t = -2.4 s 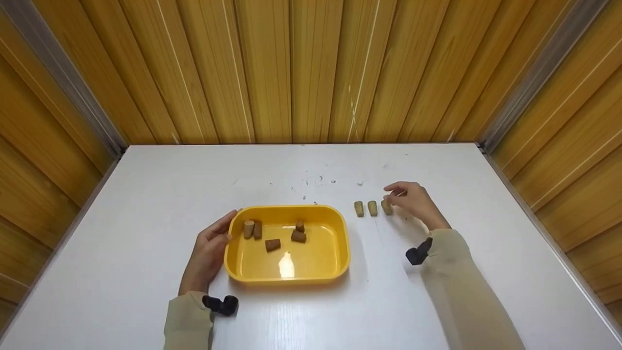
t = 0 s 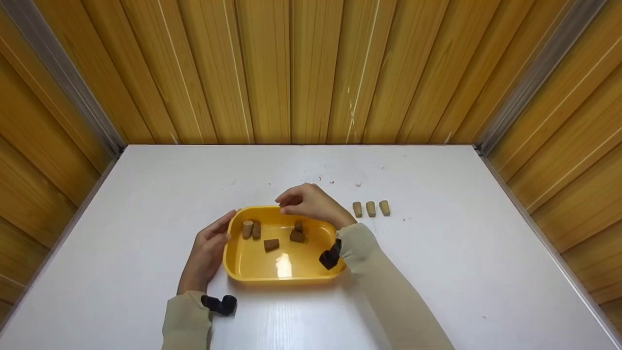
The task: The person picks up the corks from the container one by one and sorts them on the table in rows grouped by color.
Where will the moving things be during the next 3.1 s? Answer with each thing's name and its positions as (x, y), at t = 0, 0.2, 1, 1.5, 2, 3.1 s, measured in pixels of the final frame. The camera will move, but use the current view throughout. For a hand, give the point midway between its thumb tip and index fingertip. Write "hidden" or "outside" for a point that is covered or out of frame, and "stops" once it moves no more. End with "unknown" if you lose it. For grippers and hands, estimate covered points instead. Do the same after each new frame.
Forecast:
right hand: (283, 211) (277, 215) (259, 226) (255, 235) (253, 238) (252, 239)

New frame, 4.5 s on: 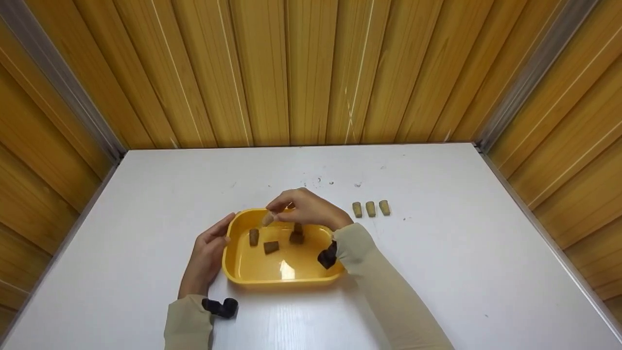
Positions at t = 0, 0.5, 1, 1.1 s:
light tan cork: (268, 220) (286, 209) (300, 199) (303, 198)
right hand: (277, 217) (293, 208) (307, 199) (311, 199)

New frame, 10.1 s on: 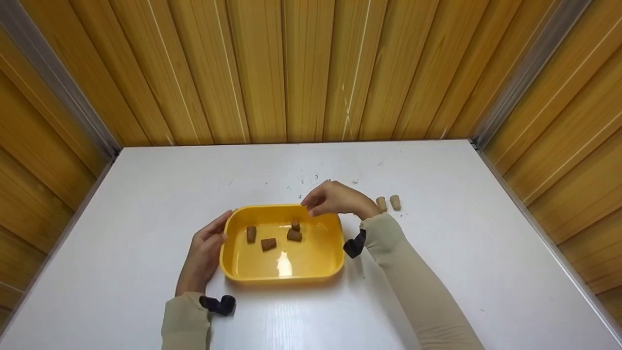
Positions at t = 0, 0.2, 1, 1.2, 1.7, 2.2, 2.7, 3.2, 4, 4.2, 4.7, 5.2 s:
dark brown cork: (295, 227) (295, 227) (295, 227) (295, 225) (293, 231) (294, 232) (293, 231) (294, 226) (309, 216) (314, 212) (325, 203) (339, 203)
right hand: (313, 213) (308, 218) (301, 227) (300, 228) (299, 235) (300, 235) (301, 232) (302, 229) (316, 219) (322, 216) (333, 207) (345, 208)

